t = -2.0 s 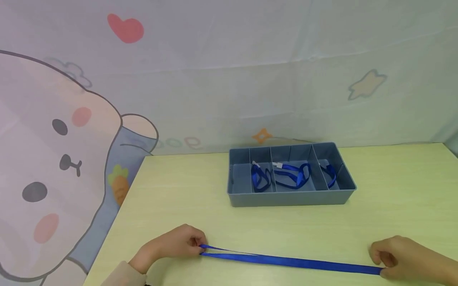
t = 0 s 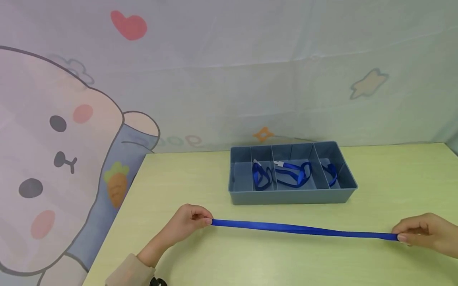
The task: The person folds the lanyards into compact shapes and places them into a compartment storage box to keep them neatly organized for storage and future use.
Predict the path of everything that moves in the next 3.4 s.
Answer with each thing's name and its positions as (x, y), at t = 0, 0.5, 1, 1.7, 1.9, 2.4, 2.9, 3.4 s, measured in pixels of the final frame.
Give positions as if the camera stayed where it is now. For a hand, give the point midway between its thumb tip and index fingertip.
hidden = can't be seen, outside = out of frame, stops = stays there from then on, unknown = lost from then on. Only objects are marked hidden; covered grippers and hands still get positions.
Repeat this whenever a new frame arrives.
blue lanyard with white clip: (303, 230) (305, 224) (309, 221) (304, 220) (302, 223) (297, 226) stops
left hand: (212, 218) (214, 215) (217, 213) (230, 204) (234, 203) (241, 201) (255, 199) (270, 200)
right hand: (382, 231) (383, 222) (390, 210) (373, 202) (366, 200) (348, 198) (326, 193) (302, 194)

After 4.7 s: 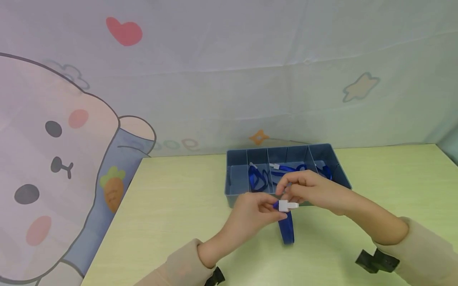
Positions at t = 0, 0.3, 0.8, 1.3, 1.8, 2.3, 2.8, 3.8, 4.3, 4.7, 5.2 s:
blue lanyard with white clip: (286, 222) (288, 222) (282, 205) (280, 199) (282, 199) (293, 205) (292, 192) (300, 192) (299, 190) (297, 189) (295, 187)
left hand: (279, 208) (280, 206) (271, 194) (266, 188) (250, 181) (246, 185) (244, 182) (234, 177) (234, 178) (227, 177) (207, 174)
right hand: (277, 189) (276, 191) (281, 201) (279, 218) (302, 225) (327, 232) (326, 201) (337, 205) (342, 200) (346, 198) (373, 197)

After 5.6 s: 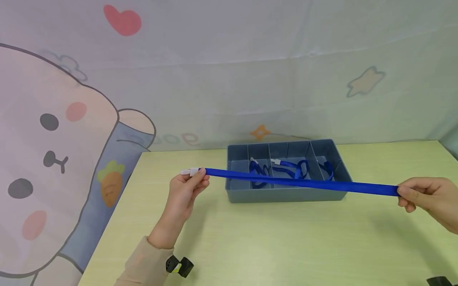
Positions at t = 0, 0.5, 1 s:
blue lanyard with white clip: (297, 183) (300, 183) (294, 207)
left hand: (205, 170) (215, 170) (249, 177)
right hand: (384, 189) (379, 169) (324, 172)

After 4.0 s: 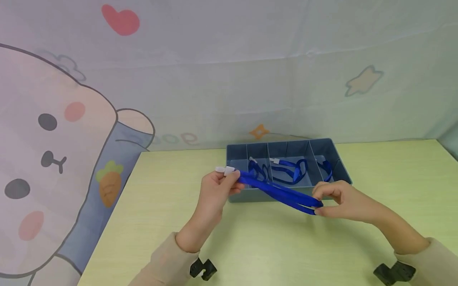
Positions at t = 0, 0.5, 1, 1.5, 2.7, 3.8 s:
blue lanyard with white clip: (278, 193) (288, 198) (283, 195) (283, 193) (285, 182) (291, 184)
left hand: (238, 173) (239, 180) (238, 181) (237, 181) (239, 178) (250, 174)
right hand: (309, 206) (329, 215) (322, 200) (321, 204) (329, 177) (326, 167)

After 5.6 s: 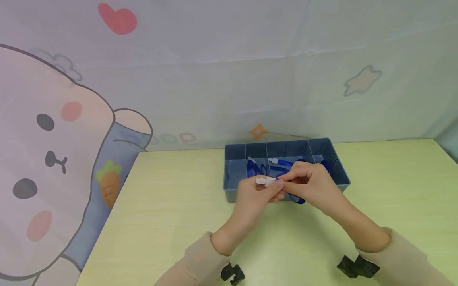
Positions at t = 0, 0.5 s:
right hand: (275, 181) (281, 191)

